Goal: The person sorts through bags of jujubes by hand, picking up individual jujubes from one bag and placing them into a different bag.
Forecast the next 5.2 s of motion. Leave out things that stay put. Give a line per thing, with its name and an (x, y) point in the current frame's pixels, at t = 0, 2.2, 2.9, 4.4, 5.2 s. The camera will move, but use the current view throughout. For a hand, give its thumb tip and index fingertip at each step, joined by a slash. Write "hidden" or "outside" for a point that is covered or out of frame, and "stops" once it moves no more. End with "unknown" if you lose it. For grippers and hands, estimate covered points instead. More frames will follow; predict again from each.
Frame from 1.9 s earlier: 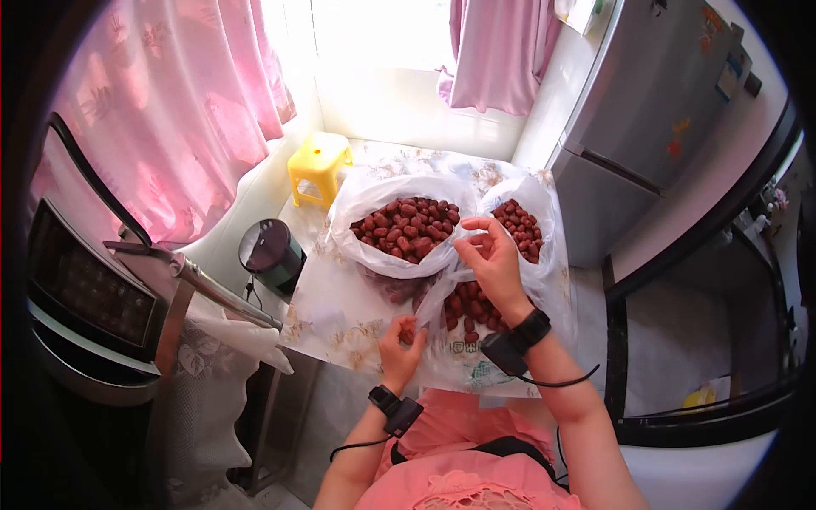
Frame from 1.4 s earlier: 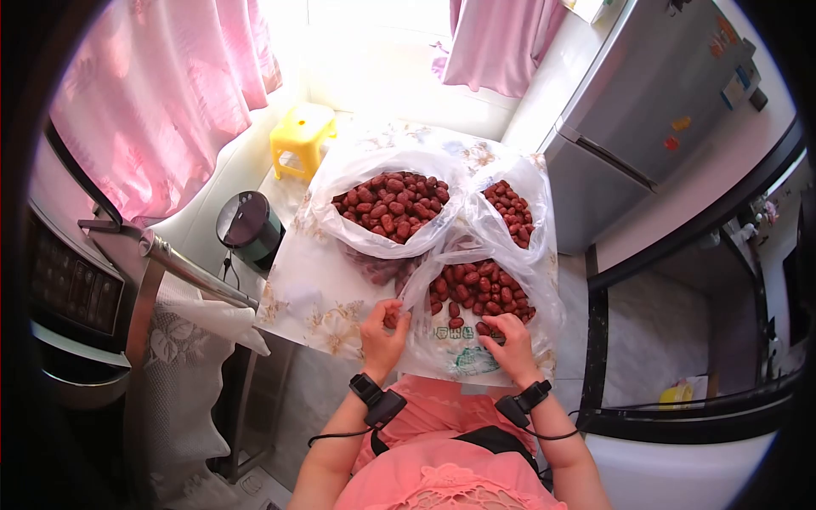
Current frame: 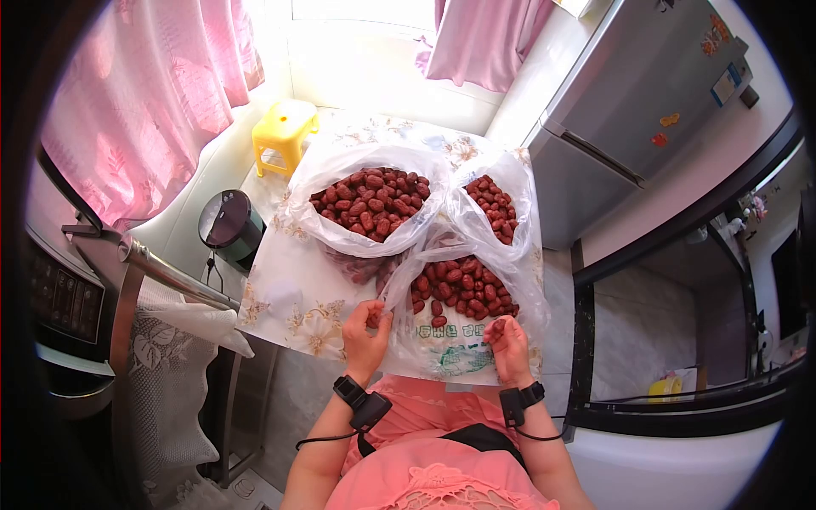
red jujube: (495, 331) (476, 320) (476, 328) (481, 335) (436, 216)
right hand: (509, 319)/(497, 324) (482, 326)/(484, 308) (489, 318)/(476, 320) (503, 330)/(478, 334) (420, 225)/(416, 211)

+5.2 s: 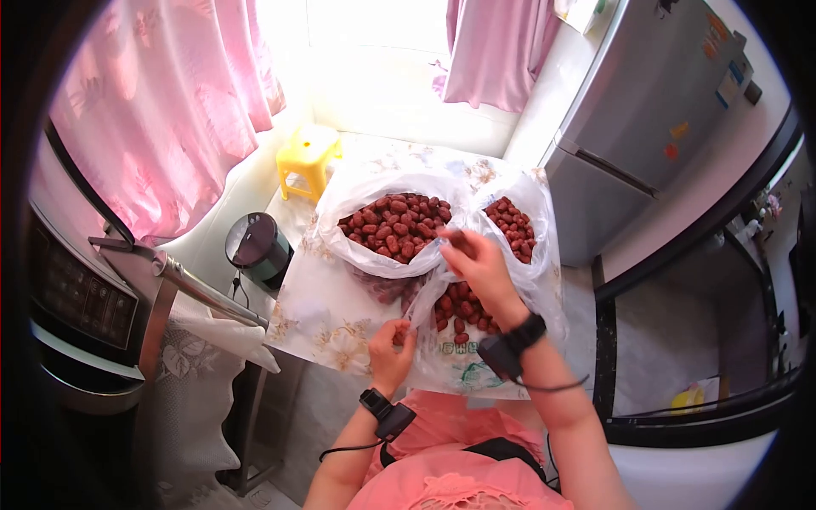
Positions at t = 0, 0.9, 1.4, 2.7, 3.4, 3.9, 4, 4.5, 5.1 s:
red jujube: (460, 338) (471, 343) (488, 348) (506, 340) (467, 365) (482, 350) (477, 352) (490, 340) (484, 348)
right hand: (442, 247)/(438, 234) (469, 352)/(469, 339) (485, 351)/(485, 336) (505, 342)/(497, 338) (468, 365)/(467, 353) (483, 349)/(480, 334) (482, 350)/(478, 338) (494, 342)/(484, 337) (480, 356)/(485, 342)

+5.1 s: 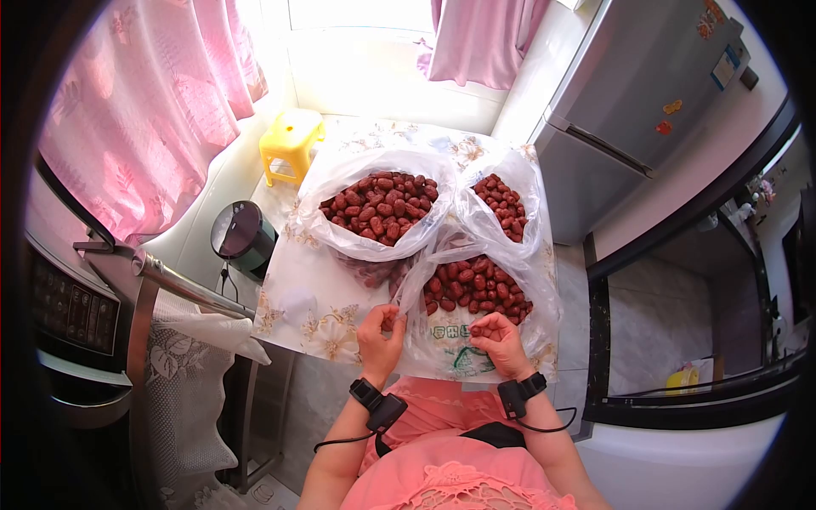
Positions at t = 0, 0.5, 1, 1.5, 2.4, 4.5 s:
red jujube: (477, 331) (480, 324) (446, 272) hidden hidden hidden
right hand: (473, 340)/(478, 325) (481, 329)/(477, 323) (450, 280)/(450, 265) (475, 301)/(476, 293) (467, 335)/(472, 323) (477, 327)/(480, 308)

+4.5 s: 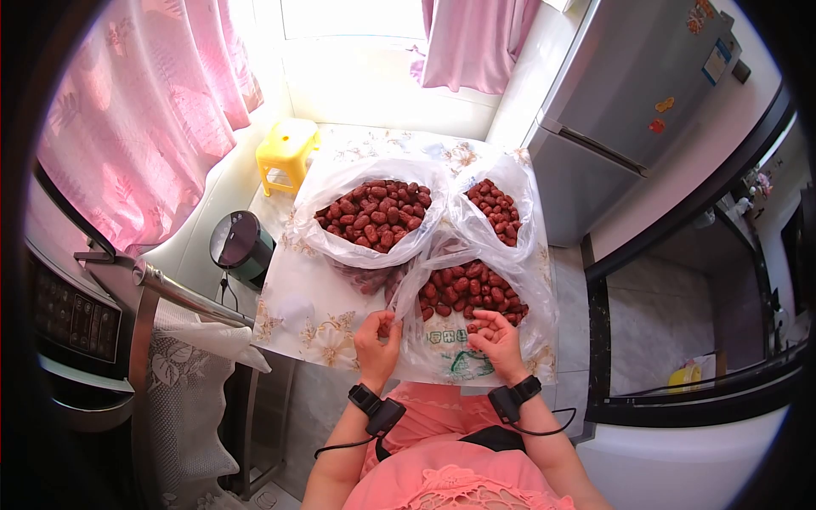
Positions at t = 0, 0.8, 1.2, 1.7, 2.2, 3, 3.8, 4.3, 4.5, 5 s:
right hand: (472, 331)/(476, 312) (469, 337)/(470, 320) (478, 325)/(475, 317) (483, 323)/(481, 321) (502, 315)/(482, 320) (517, 285)/(523, 268) (489, 329)/(488, 319) (485, 336)/(486, 325) (480, 337)/(480, 324) (476, 347)/(482, 337)

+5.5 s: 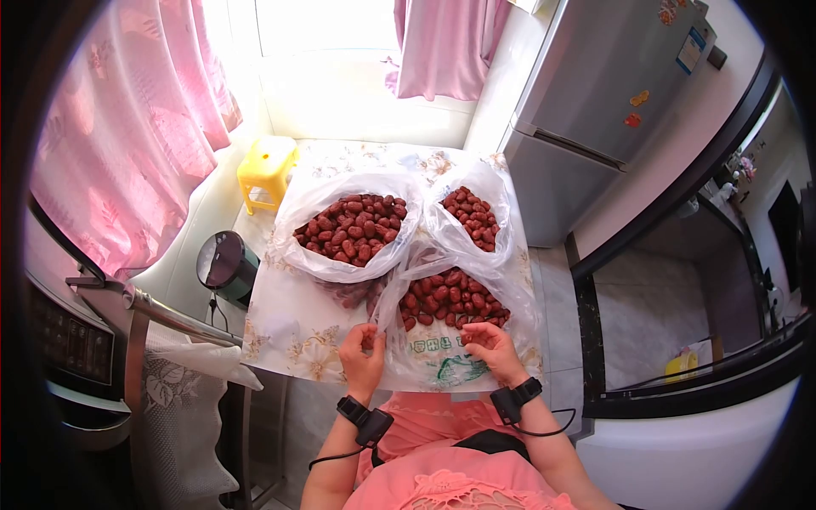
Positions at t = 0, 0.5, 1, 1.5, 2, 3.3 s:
right hand: (466, 345)/(464, 326) (467, 340)/(465, 322) (468, 344)/(463, 326) (464, 354)/(467, 338) (467, 344)/(466, 321) (484, 280)/(484, 269)

